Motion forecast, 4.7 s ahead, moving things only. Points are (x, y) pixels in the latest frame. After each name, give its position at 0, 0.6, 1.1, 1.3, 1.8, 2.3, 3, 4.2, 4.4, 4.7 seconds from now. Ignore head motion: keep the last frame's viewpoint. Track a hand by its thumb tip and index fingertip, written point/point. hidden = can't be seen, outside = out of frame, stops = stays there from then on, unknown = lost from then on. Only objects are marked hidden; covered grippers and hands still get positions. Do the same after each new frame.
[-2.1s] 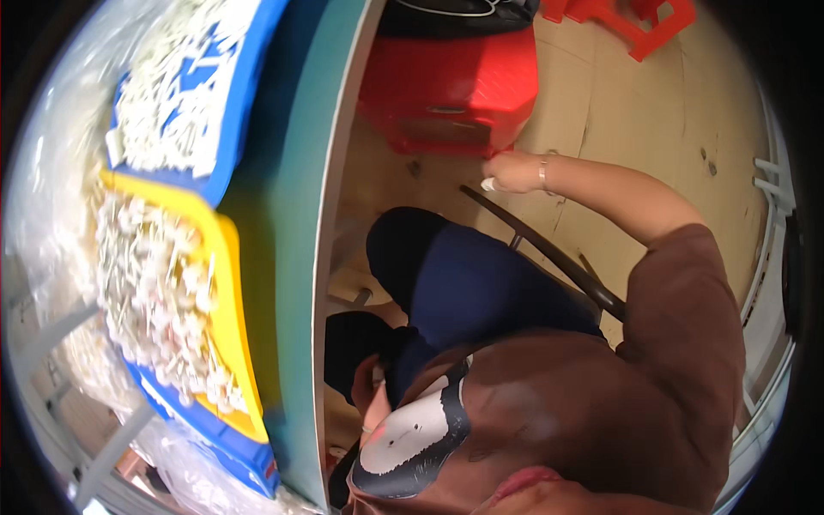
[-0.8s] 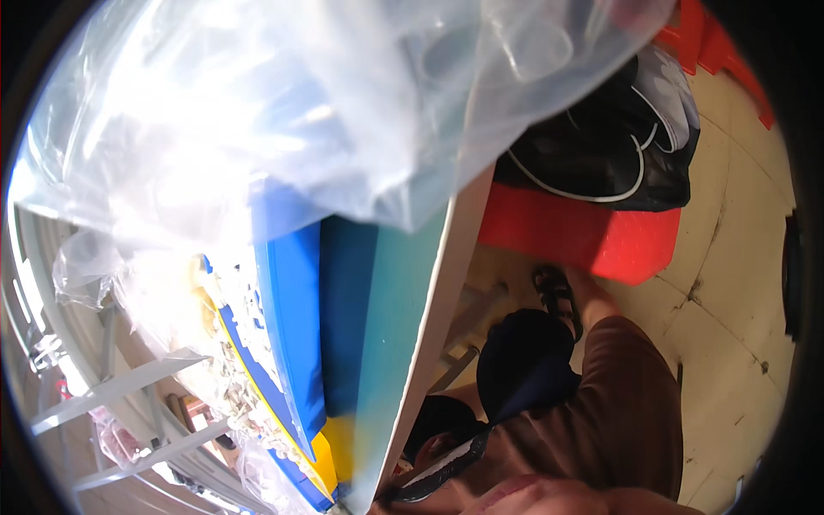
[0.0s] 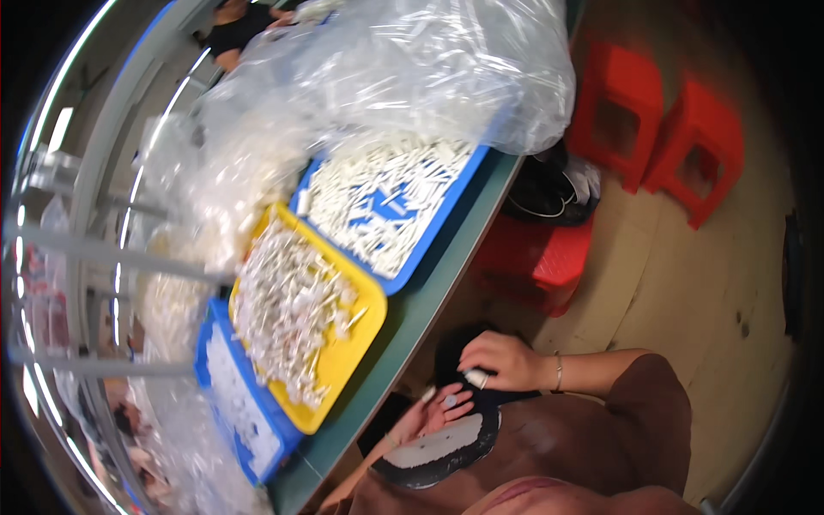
clear bag of white-capped bottles: (193, 470) (193, 470) (193, 470) (193, 470) (193, 470) (211, 476) (233, 467) (223, 444) (222, 460) (210, 470)
left hand: (434, 389)/(459, 390) (261, 457)/(266, 445) (303, 448)/(280, 414) (289, 446)/(278, 423) (263, 365)/(245, 347) (224, 473)/(210, 466) (212, 473)/(185, 466) (208, 493)/(180, 487) (272, 481)/(244, 462) (275, 501)/(256, 483)
right hand: (476, 375)/(467, 366) (474, 400)/(461, 395) (457, 426)/(438, 419) (448, 431)/(428, 424) (452, 427)/(435, 420) (440, 413)/(423, 413) (220, 482)/(210, 486) (263, 428)/(251, 425) (279, 432)/(264, 430) (254, 482)/(233, 477)

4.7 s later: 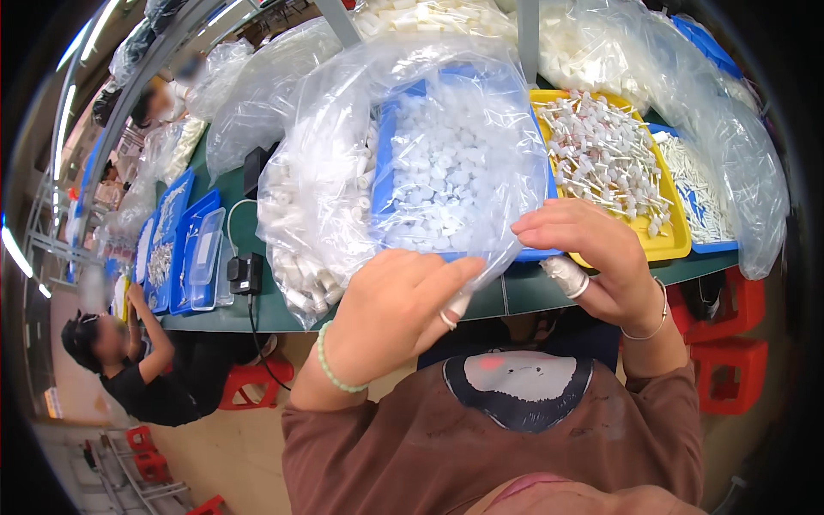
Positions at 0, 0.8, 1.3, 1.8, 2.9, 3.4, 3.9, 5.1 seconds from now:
clear bag of white-capped bottles: (348, 187) (382, 157) stops
labelled bag of white cylindrical caps: (592, 51) (592, 51) (592, 51) (592, 51) (606, 47) (623, 52) (605, 44) (609, 56)
left hand: (457, 306)/(475, 263) (584, 356)/(604, 330) (588, 329)/(613, 314) (598, 321)/(611, 310) (632, 106)/(616, 82) (589, 31)/(578, 21) outside (630, 291)/(646, 252)
right hand: (545, 266)/(521, 234) (602, 327)/(597, 322) (607, 400)/(608, 397) (596, 396)/(593, 402) (653, 46)/(648, 34) (703, 138)/(694, 127) (687, 167)/(676, 182) (569, 92)/(568, 96)

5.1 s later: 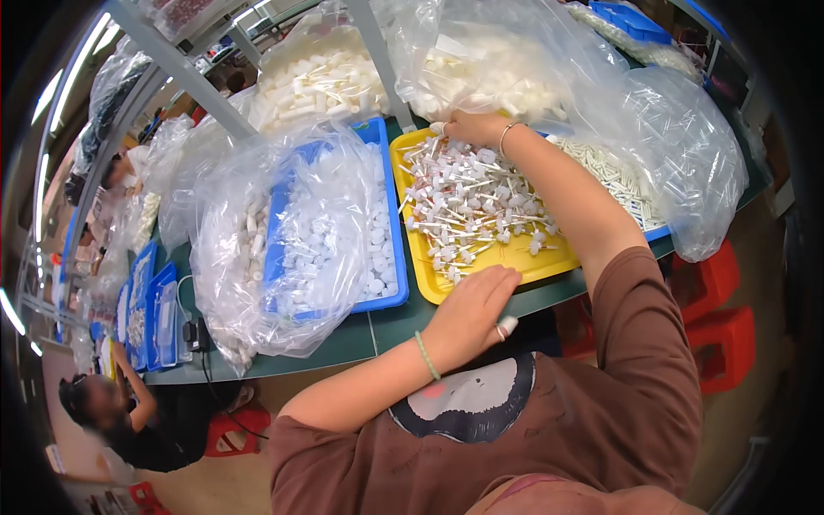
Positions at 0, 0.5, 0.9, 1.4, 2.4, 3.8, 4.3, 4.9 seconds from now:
labelled bag of white cylindrical caps: (483, 71) (483, 71) (483, 71) (478, 66) (490, 64) (480, 53) (491, 48) (497, 81)
left hand: (510, 317)/(520, 275) (503, 295)/(517, 272) (496, 297)/(517, 272) (497, 296)/(516, 272) outside outside outside (403, 2)/(421, 13)
right hand: (433, 128)/(445, 129) (439, 152)/(448, 140) (458, 154)/(473, 160) (441, 129)/(446, 122) (500, 104)/(491, 99) (575, 2)/outside (591, 9)/outside (565, 18)/(552, 19)

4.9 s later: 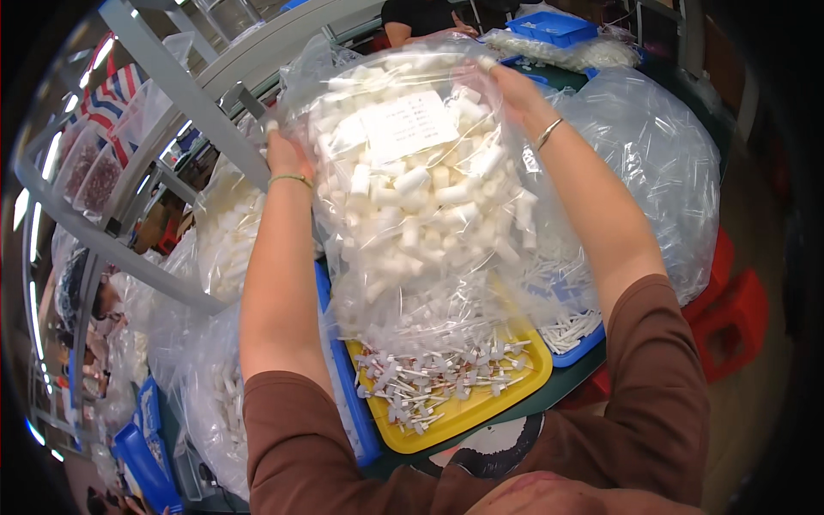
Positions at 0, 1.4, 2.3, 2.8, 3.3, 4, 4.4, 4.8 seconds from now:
labelled bag of white cylindrical caps: (412, 180) (423, 224) (410, 207) (428, 215) stops
white applicator wand: hidden hidden hidden hidden hidden (390, 436) (435, 451) (434, 446)
left hand: (289, 124)/(313, 126) (378, 199)/(350, 143) (347, 247)/(363, 225) (420, 497)/(437, 473) (392, 431)/(390, 414) (394, 448)/(382, 420) (433, 460)/(426, 444) (433, 458)/(424, 441)
right hand: (464, 71)/(451, 78) (451, 124)/(448, 101) (488, 217)/(468, 177) (536, 353)/(535, 344) (544, 350)/(540, 341) (597, 281)/(594, 258) (600, 259)/(599, 228) (626, 216)/(625, 196)

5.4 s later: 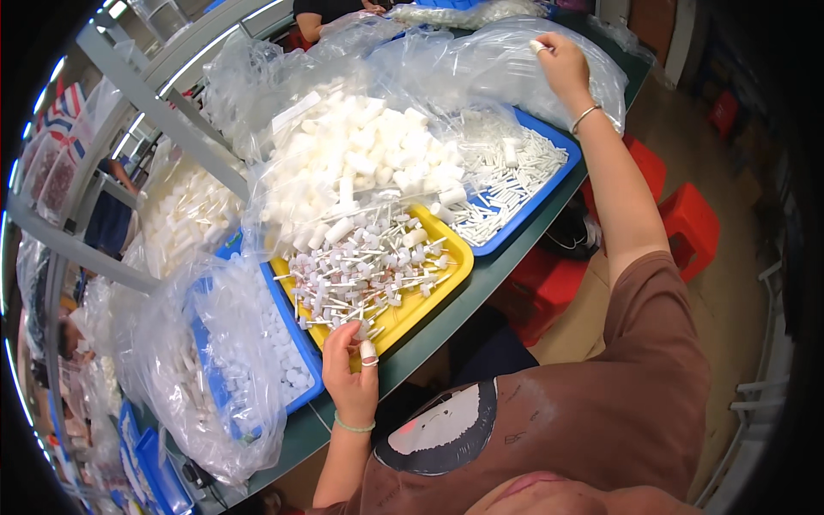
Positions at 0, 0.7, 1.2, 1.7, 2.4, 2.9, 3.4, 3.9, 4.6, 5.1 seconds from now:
large bag of clear tubes: (528, 71) (533, 79) (550, 72) (566, 64) stops
nearly empty clear bag with a few bottles: (431, 90) (431, 90) (431, 90) (431, 96) (440, 89) (390, 126) (410, 113) (409, 119) (427, 118) (425, 124)
left hand: (367, 346)/(357, 326) (362, 352)/(355, 326) (405, 267)/(364, 212) (404, 65)/(395, 52) (409, 13)/(406, 13) (405, 194)/(416, 173) (409, 206)/(425, 190) (408, 217)/(419, 159) (507, 229)/(517, 191) (521, 241)/(516, 198)
right hand: (534, 45)/(537, 43) (488, 78)/(478, 44) (503, 45)/(502, 42) (500, 36)/(503, 36) (475, 51)/(472, 47) (422, 39)/(414, 53) (453, 4)/outside outside (484, 11)/(472, 6) (468, 61)/(462, 62)

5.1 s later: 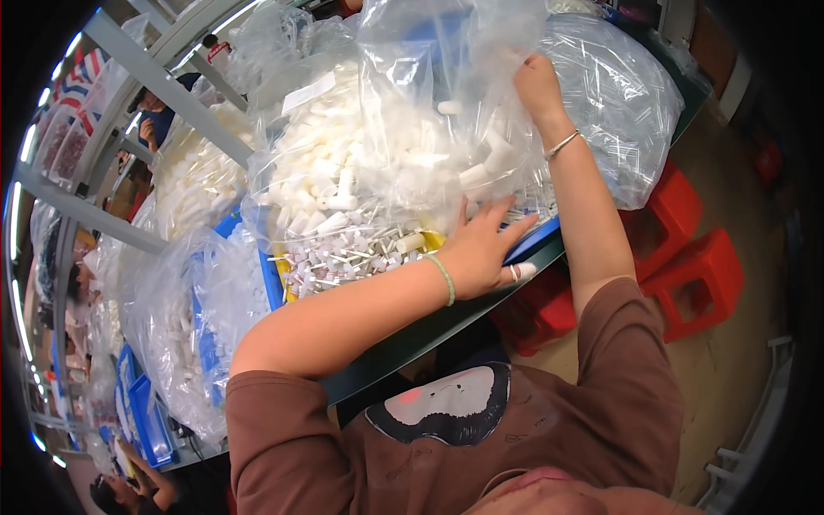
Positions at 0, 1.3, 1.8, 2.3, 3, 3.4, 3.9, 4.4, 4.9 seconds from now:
nearly empty clear bag with a few bottles: (451, 116) (452, 125) (473, 112) (476, 94) (474, 108) (468, 108) (488, 106) (488, 108) (489, 115)
left hand: (527, 267)/(532, 218) (412, 98)/(370, 96) (453, 60)/(451, 65) (412, 36)/(416, 30) (422, 69)/(410, 48) (411, 78)/(392, 49) (434, 50)/(441, 47) (440, 14)/(444, 3) (447, 58)/(429, 11)
right hand: (505, 55)/(500, 55) (547, 27)/(536, 20) (549, 48)/(532, 34) (573, 41)/(552, 30) (518, 64)/(511, 41) (509, 54)/(510, 31) (534, 40)/(546, 19) (560, 41)/(544, 22) (578, 39)/(561, 17)

